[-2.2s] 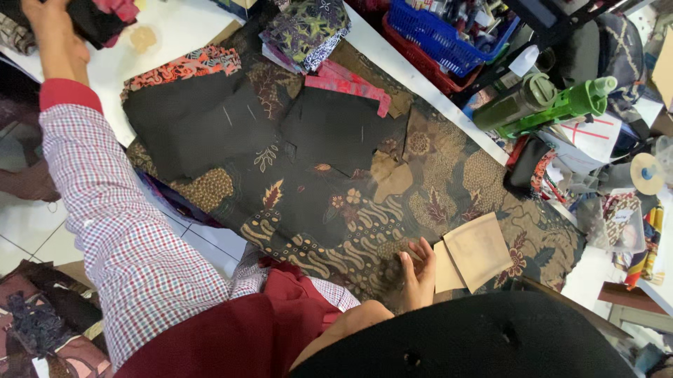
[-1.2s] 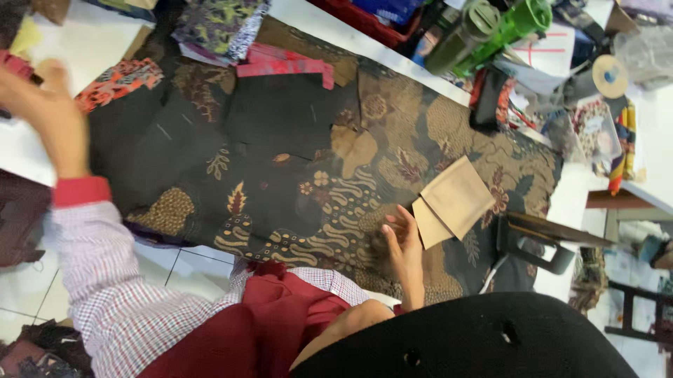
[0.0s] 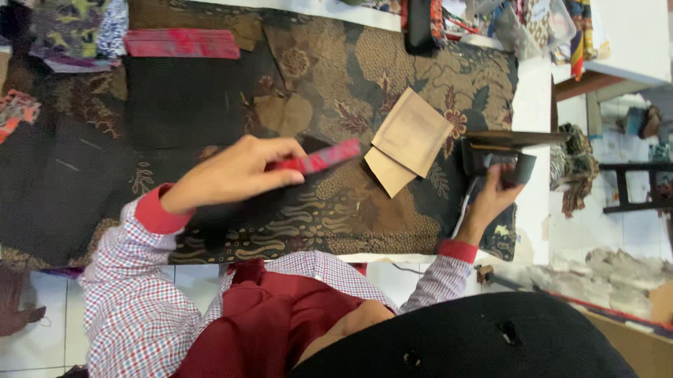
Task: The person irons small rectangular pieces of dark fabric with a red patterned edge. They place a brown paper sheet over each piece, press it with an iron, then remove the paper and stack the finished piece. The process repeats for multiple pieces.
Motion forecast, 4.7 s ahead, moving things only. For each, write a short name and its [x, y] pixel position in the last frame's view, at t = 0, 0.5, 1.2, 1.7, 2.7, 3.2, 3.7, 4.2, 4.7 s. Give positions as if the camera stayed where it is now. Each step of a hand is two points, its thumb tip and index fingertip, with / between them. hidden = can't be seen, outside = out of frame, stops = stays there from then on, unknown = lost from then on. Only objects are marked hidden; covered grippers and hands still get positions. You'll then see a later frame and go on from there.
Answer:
black fabric piece with red patterned edge: [294, 191] [316, 198] [312, 196] [310, 195] [312, 170] [313, 170] [313, 170] [310, 178] [309, 177]
electric iron: [502, 156] [400, 199] [391, 237] [499, 155] [505, 151] stops
large brown paper sheet: [412, 132] [412, 132] [412, 132] [412, 132] [410, 124] [314, 173] [314, 177] [312, 182] [309, 183]
left hand: [296, 177]/[297, 163] [311, 164]/[303, 156] [309, 160]/[300, 156] [301, 159]/[296, 155] [313, 215]/[314, 212] [275, 183]/[272, 171] [279, 215]/[278, 198] [287, 223]/[284, 216] [292, 210]/[287, 163]
right hand: [494, 166]/[515, 164] [401, 191]/[424, 193] [382, 224]/[400, 218] [505, 162]/[508, 159] [422, 180]/[419, 153] [335, 214]/[321, 194] [329, 228]/[332, 203] [339, 220]/[328, 205] [334, 212]/[335, 187]

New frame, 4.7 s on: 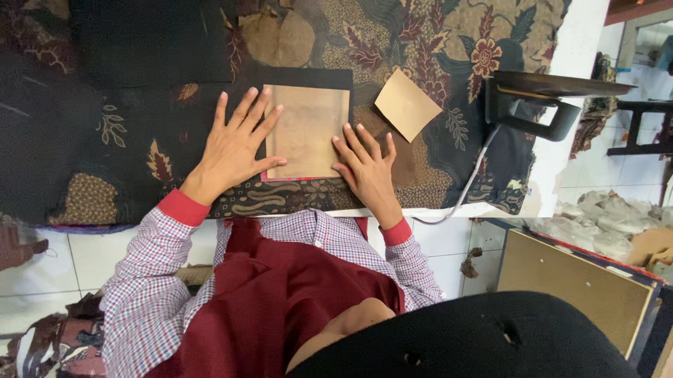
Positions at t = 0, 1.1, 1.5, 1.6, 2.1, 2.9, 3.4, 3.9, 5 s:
electric iron: [538, 102] [538, 102] [538, 102] [538, 102] [538, 102] [538, 102] [538, 102] [538, 102] [372, 182]
left hand: [286, 161]/[281, 105] [286, 165]/[277, 107] [287, 166]/[279, 107] [287, 166]/[279, 107] [287, 167]/[280, 109] [323, 166]/[341, 129] [337, 157]/[365, 136] [333, 159]/[356, 145] [327, 166]/[344, 145]
right hand: [334, 165]/[336, 136] [339, 161]/[336, 134] [339, 162]/[336, 135] [339, 162]/[336, 135] [339, 163]/[336, 137] [349, 165]/[368, 141] [351, 169]/[363, 169] [426, 158]/[449, 154] [376, 180]/[397, 184]

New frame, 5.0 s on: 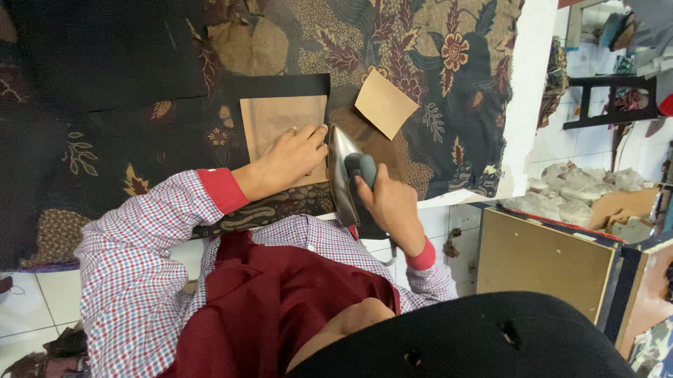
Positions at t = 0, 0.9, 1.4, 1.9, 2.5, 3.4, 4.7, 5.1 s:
electric iron: [353, 181] [332, 128] [368, 177] [477, 88] stops
small brown paper sheet: [386, 104] [386, 104] [386, 104] [386, 104] [382, 109] [315, 88] [382, 50] [382, 50]
left hand: [306, 169]/[320, 146] [292, 168]/[305, 122] [292, 165]/[322, 117] [293, 167]/[320, 118] [294, 168]/[322, 118] [293, 174]/[293, 122] [243, 191]/[234, 165] [253, 190]/[247, 155]
right hand: [357, 178]/[378, 179] [338, 126]/[359, 126] [384, 175]/[400, 170] [469, 106]/[485, 95] [389, 133]/[375, 103] [331, 102]/[305, 81] [281, 177]/[267, 144] [280, 177]/[267, 144]

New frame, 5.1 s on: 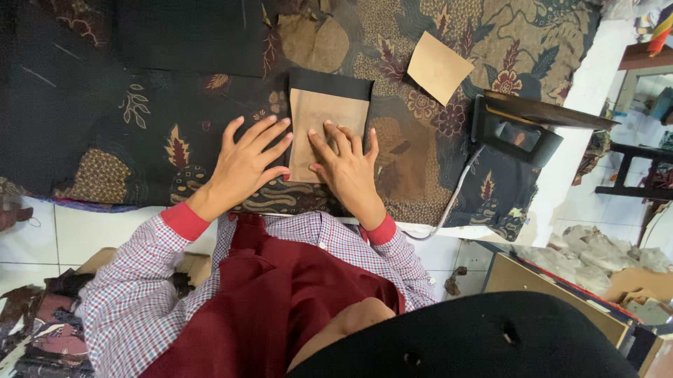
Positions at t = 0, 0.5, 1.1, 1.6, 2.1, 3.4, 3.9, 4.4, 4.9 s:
electric iron: [524, 125] [524, 125] [488, 128] [332, 207] [325, 194] [316, 140] [322, 120] [558, 119] [547, 128]
left hand: [285, 172]/[289, 138] [290, 169]/[299, 130] [288, 168]/[299, 129] [291, 167]/[299, 127] [293, 137]/[302, 129] [297, 75]/[305, 61] [282, 168]/[284, 163] [286, 171]/[292, 163] [307, 180]/[302, 155]
right hand: [313, 166]/[312, 131] [424, 146]/[448, 143] [497, 146]/[503, 140] [336, 221]/[357, 205] [319, 204]/[340, 194] [314, 130]/[334, 130] [327, 104]/[352, 95] [554, 137]/[578, 136] [431, 93]/[439, 62]

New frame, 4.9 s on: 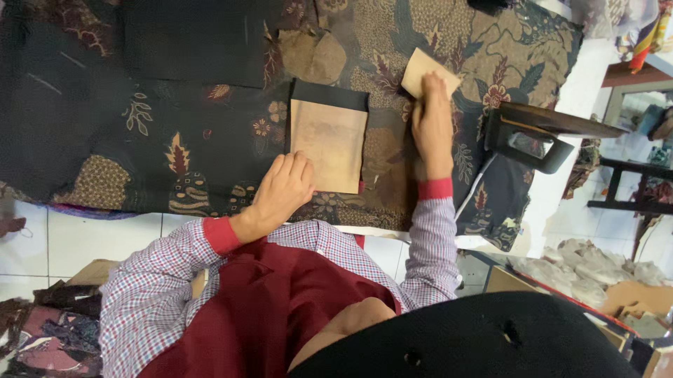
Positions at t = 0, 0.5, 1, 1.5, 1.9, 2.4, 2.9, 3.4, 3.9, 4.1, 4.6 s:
black fabric piece with red patterned edge: [327, 138] [327, 138] [327, 138] [327, 138] [340, 133] [337, 133] [340, 132] [338, 133] [337, 136] stops
electric iron: [536, 134] [536, 134] [536, 134] [536, 134] [536, 134] [536, 134] [536, 134] [536, 134] [536, 134] [538, 133] [415, 141]
small brown paper sheet: [430, 79] [281, 135] [294, 110] [388, 35] [424, 42] stops
left hand: [309, 184]/[304, 159] [305, 190]/[308, 172] [314, 184]/[315, 176] [339, 148]/[344, 140] [360, 140]/[378, 130] [356, 146]/[373, 126] [357, 146]/[370, 126] [357, 146]/[366, 125] [352, 148]/[367, 129] stops
right hand: [426, 101]/[433, 71] [295, 156]/[267, 145] [307, 127]/[282, 117] [394, 74]/[389, 40] [382, 116]/[389, 112] [374, 101]/[382, 87] [384, 111]/[388, 103] [378, 124]/[383, 111] [448, 147]/[469, 148] [512, 149]/[537, 158] [408, 128]/[433, 128]

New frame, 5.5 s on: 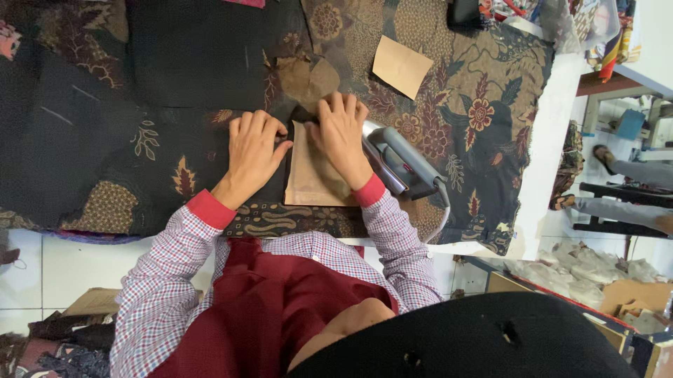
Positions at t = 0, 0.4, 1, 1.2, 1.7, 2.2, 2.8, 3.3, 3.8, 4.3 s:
electric iron: [397, 162] [397, 162] [397, 162] [397, 162] [397, 162] [397, 162] [377, 142] [337, 119] stops
left hand: [289, 144]/[282, 129] [291, 147]/[293, 127] [292, 152]/[297, 134] [295, 154]/[298, 136] [297, 153]/[297, 140] [294, 151]/[292, 124] [296, 156]/[293, 140] [295, 160]/[297, 151] [290, 167]/[296, 156] [293, 168]/[293, 162]
right hand: [311, 125]/[322, 107] [309, 115]/[309, 107] [302, 122]/[304, 118] [303, 127]/[303, 120] [307, 134]/[302, 121] [303, 148]/[297, 129] [356, 126]/[390, 127] [313, 127]/[343, 110] [311, 138]/[333, 109] [313, 149]/[331, 121]

